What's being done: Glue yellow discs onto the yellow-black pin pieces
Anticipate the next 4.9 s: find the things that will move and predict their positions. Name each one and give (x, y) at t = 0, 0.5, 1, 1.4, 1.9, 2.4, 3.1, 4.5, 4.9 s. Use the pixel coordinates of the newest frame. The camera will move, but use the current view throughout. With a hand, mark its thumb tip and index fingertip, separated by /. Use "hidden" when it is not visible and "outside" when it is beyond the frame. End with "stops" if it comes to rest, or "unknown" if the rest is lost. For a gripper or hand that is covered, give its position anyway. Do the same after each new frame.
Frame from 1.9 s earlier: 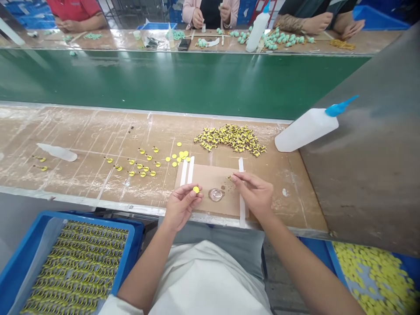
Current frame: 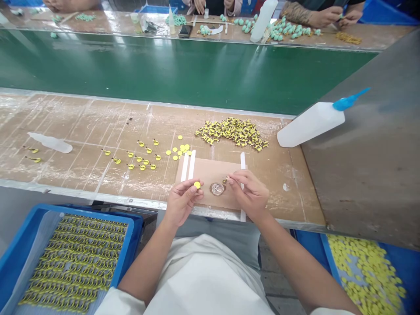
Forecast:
yellow disc: (197, 185) (197, 184) (197, 185) (214, 194) (218, 196) (217, 196) (217, 198) (212, 200) (209, 199)
yellow-black pin piece: (226, 179) (220, 182) (225, 180) (230, 192) (226, 197) (224, 196) (222, 198) (216, 199) (214, 198)
left hand: (196, 187)/(196, 179) (196, 186)/(196, 178) (197, 188)/(197, 180) (212, 195)/(215, 188) (217, 199)/(218, 189) (216, 199)/(217, 189) (216, 201)/(217, 191) (213, 207)/(211, 194) (209, 203)/(209, 193)
right hand: (230, 181)/(227, 176) (225, 185)/(218, 179) (231, 181)/(229, 176) (235, 192)/(237, 186) (231, 198)/(233, 194) (228, 199)/(231, 193) (227, 201)/(229, 197) (220, 202)/(221, 198) (218, 200)/(218, 196)

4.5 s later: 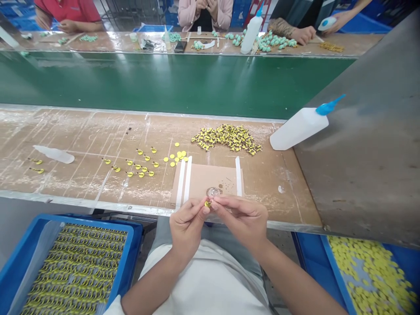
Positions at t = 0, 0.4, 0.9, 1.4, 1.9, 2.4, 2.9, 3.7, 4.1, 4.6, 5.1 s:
yellow disc: (207, 204) (204, 203) (200, 207) (191, 213) (181, 181) (167, 160) (160, 150) stops
yellow-black pin piece: (210, 203) (207, 202) (204, 205) (194, 210) (184, 177) (167, 158) (159, 148) stops
yellow disc: hidden hidden hidden hidden hidden hidden hidden hidden (207, 217) (189, 201) (195, 200)
left hand: (208, 210)/(206, 198) (204, 207)/(204, 197) (197, 207)/(201, 200) (191, 212)/(190, 208) (159, 197)/(168, 186) unknown
right hand: (214, 206)/(214, 202) (212, 204)/(212, 200) (205, 203)/(208, 200) (195, 208)/(198, 203) (183, 171)/(186, 169) (158, 148)/(159, 149) (170, 165)/(169, 160) (176, 193)/(176, 186) (212, 215)/(211, 217) (251, 152)/(253, 151) (249, 160)/(250, 157)

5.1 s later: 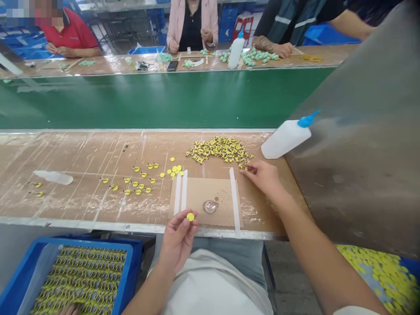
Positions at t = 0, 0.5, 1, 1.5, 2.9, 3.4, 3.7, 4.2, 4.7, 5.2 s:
yellow disc: (190, 217) (192, 219) (183, 198) (185, 200) (184, 200) (192, 210) (204, 220) stops
yellow-black pin piece: (242, 167) (247, 168) (212, 196) (208, 201) (207, 203) (216, 207) (209, 219) (210, 223) (208, 223) (206, 225)
left hand: (188, 220)/(186, 211) (192, 223)/(190, 214) (186, 203)/(182, 194) (187, 204)/(185, 195) (186, 204)/(184, 195) (193, 214)/(192, 204) (205, 223)/(205, 210) (206, 226)/(205, 212) stops
right hand: (242, 171)/(243, 168) (245, 171)/(245, 169) (215, 198)/(215, 192) (212, 200)/(208, 198) (212, 201)/(207, 198) (221, 204)/(221, 198) (216, 216)/(215, 210) (215, 221)/(215, 216) (214, 221)/(213, 218) (214, 223)/(213, 221)

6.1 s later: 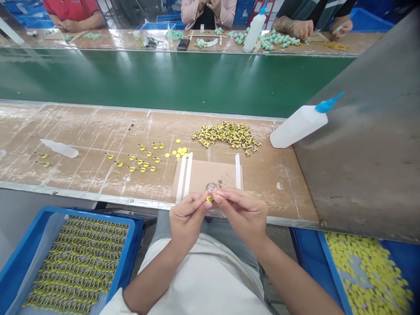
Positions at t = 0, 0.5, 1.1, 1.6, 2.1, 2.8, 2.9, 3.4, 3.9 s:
yellow disc: (209, 199) (206, 198) (204, 201) (183, 154) (176, 146) (168, 139) stops
yellow-black pin piece: (213, 197) (212, 195) (208, 196) (185, 149) (167, 137) stops
yellow disc: (178, 141) (178, 141) (178, 141) (178, 141) (182, 139) (189, 137) (190, 137) (207, 198) (214, 209)
left hand: (210, 204)/(209, 194) (207, 202)/(207, 192) (203, 203)/(205, 193) (161, 187)/(167, 181) (163, 189)/(165, 182) (164, 185)/(167, 179) (163, 183)/(165, 175) (203, 198)/(207, 191) (217, 213)/(219, 205)
right hand: (216, 199)/(216, 195) (214, 200)/(215, 190) (211, 199)/(212, 191) (183, 147)/(185, 145) (169, 140)/(168, 138) (179, 143)/(178, 138) (180, 143)/(180, 140) (216, 200)/(209, 199) (226, 214)/(217, 213)

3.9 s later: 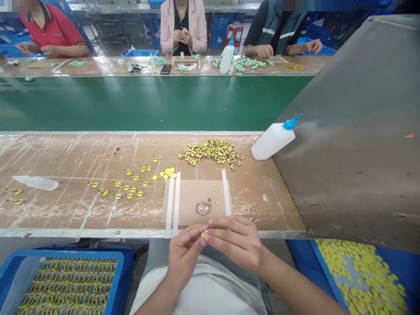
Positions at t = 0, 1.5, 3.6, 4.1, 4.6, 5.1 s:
yellow disc: (203, 234) (222, 290) (189, 234) (122, 222) (123, 216) (123, 215)
left hand: (206, 238)/(208, 229) (219, 297)/(224, 288) (186, 237)/(186, 227) (121, 224)/(121, 219) (119, 218)/(120, 213) (119, 216)/(121, 211)
right hand: (213, 241)/(204, 242) (216, 189)/(217, 183) (219, 183)/(223, 178) (216, 186)/(221, 177) (152, 224)/(151, 218) (154, 225)/(149, 220)

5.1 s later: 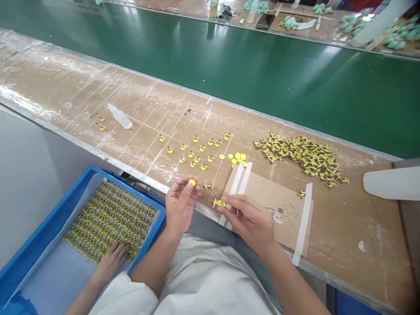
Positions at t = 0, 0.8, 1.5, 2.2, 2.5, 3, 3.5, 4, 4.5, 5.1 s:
yellow-black pin piece with disc base: (219, 204) (274, 220) (284, 238) (292, 249) (300, 260) (308, 267) (310, 268) (311, 262) stops
left hand: (193, 184)/(192, 178) (262, 233)/(262, 216) (273, 243)/(278, 239) (279, 248)/(284, 252) (286, 260)/(293, 261) (293, 265)/(295, 262) (296, 268)/(299, 264) (306, 273)/(308, 254) (302, 269)/(319, 254) (297, 267)/(314, 255)
right hand: (224, 209)/(221, 202) (280, 224)/(265, 224) (295, 241)/(276, 252) (295, 263)/(311, 246) (301, 254)/(295, 238) (311, 262)/(304, 251) (312, 265)/(300, 250) (316, 261)/(319, 254) (317, 264)/(320, 259) (311, 267)/(328, 265)

